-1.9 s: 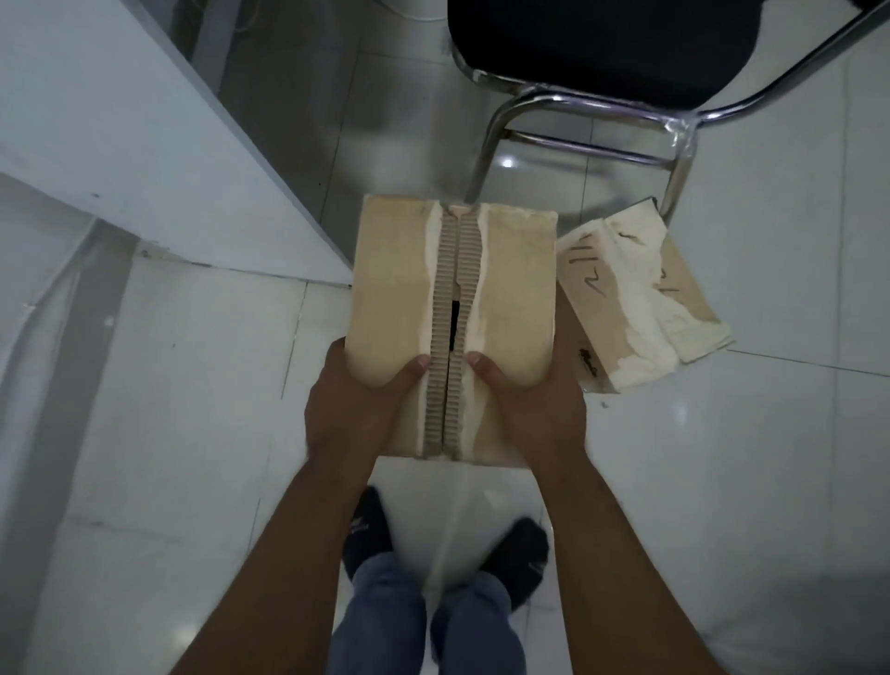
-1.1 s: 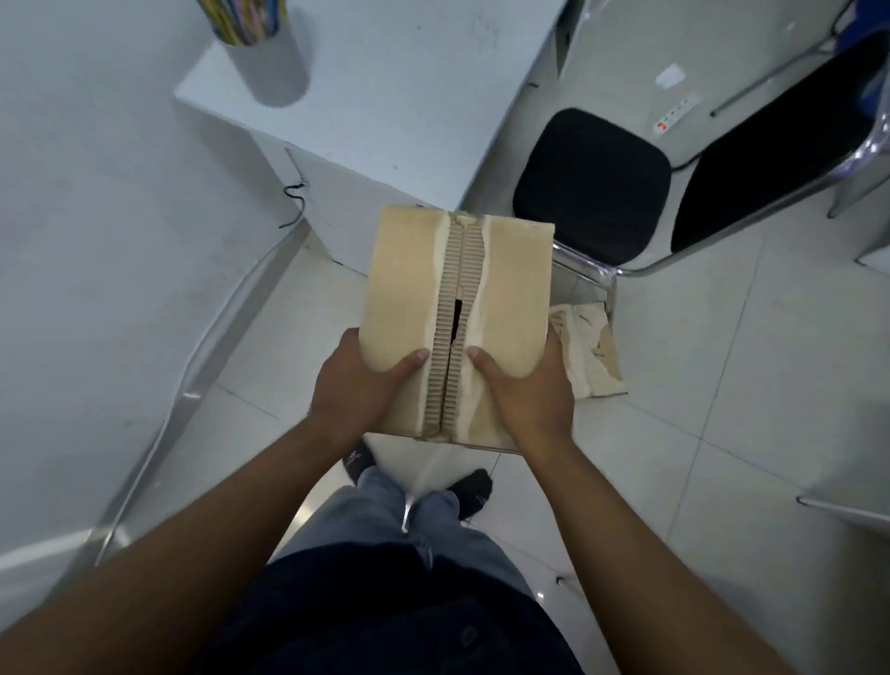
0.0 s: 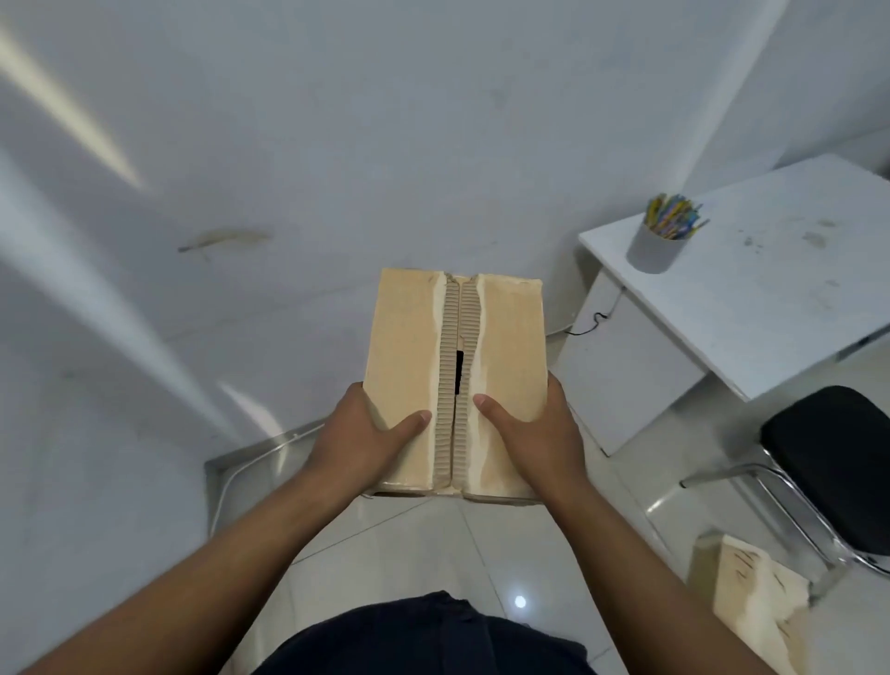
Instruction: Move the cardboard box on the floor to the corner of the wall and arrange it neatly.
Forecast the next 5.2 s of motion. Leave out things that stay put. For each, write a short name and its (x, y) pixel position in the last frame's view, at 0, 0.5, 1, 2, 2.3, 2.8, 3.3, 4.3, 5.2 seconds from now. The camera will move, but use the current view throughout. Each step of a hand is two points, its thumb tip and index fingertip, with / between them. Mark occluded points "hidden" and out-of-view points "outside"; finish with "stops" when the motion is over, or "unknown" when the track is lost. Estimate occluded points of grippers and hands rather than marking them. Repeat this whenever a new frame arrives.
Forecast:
brown cardboard box with torn corrugated seam: (458, 383) (298, 418) (228, 409) (222, 467) (251, 479) (271, 494) (271, 486) (248, 484) (248, 484)
left hand: (426, 411)/(380, 392) (273, 453)/(234, 442) (211, 439)/(171, 440) (201, 485)/(180, 487) (230, 495)/(218, 491) (250, 517)/(243, 512) (245, 501)/(241, 501) (169, 448)/(158, 435) (251, 424)/(246, 398)
right hand: (480, 394)/(531, 366) (324, 421)/(379, 379) (256, 410)/(301, 366) (239, 466)/(264, 443) (268, 481)/(284, 461) (292, 492)/(301, 473) (296, 491)/(303, 470) (255, 410)/(288, 389) (363, 437)/(407, 408)

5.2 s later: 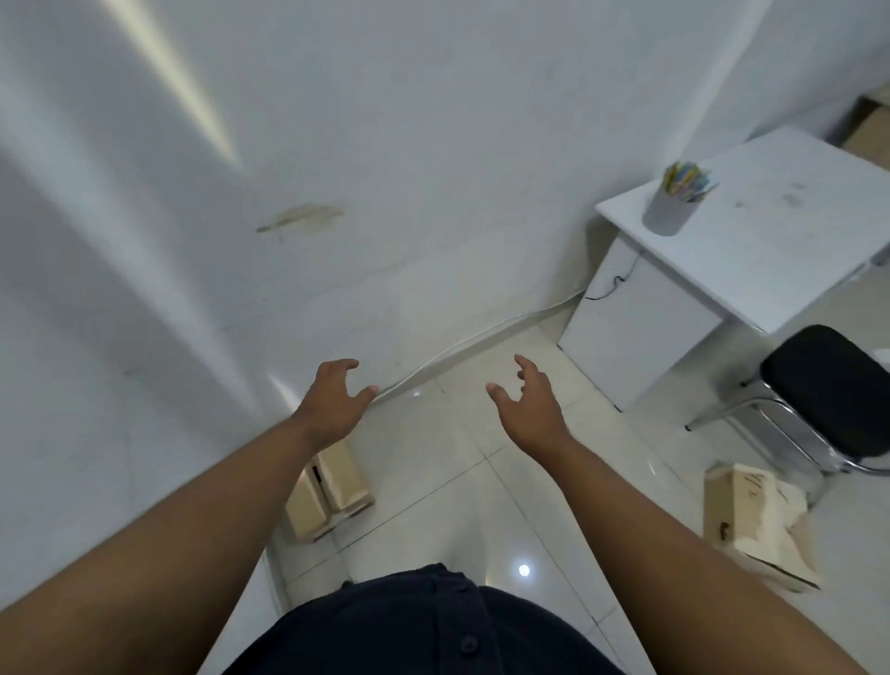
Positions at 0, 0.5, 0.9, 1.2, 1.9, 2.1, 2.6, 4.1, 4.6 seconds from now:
left hand: (376, 387)/(355, 367) (605, 432)/(579, 404) (687, 455)/(663, 431) (755, 429)/(733, 413) (812, 431)/(799, 419) (842, 439)/(828, 426) outside (764, 503)/(731, 487) (776, 500)/(740, 488)
right hand: (493, 383)/(518, 357) (733, 460)/(749, 442) (807, 520)/(824, 513) (865, 512)/(883, 512) outside outside outside (782, 510)/(809, 520) (786, 505)/(814, 515)

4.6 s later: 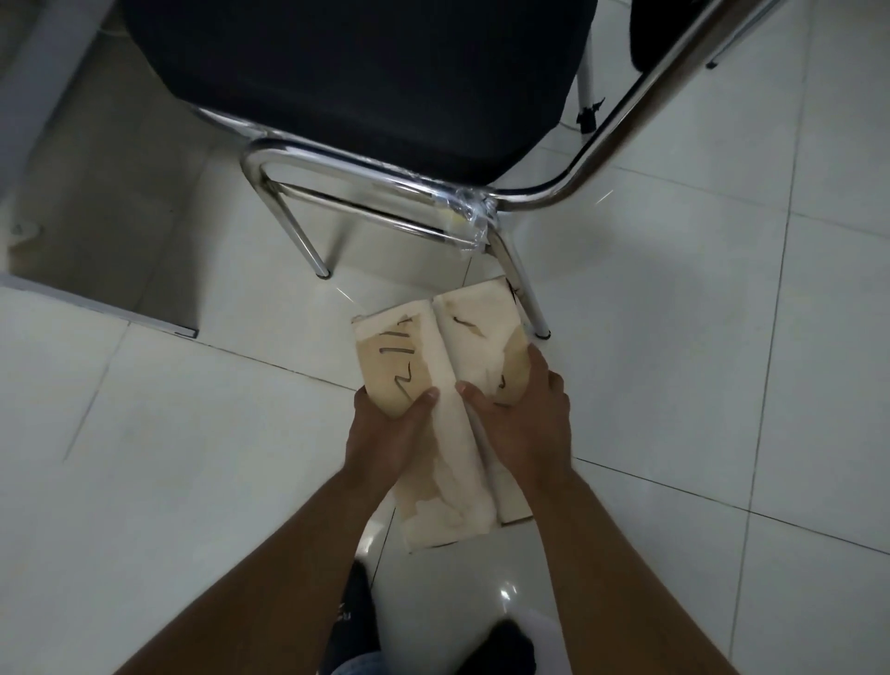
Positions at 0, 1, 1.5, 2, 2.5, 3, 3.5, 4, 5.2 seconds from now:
pale cardboard box with black marker writing: (449, 406) hidden hidden hidden hidden hidden hidden hidden outside

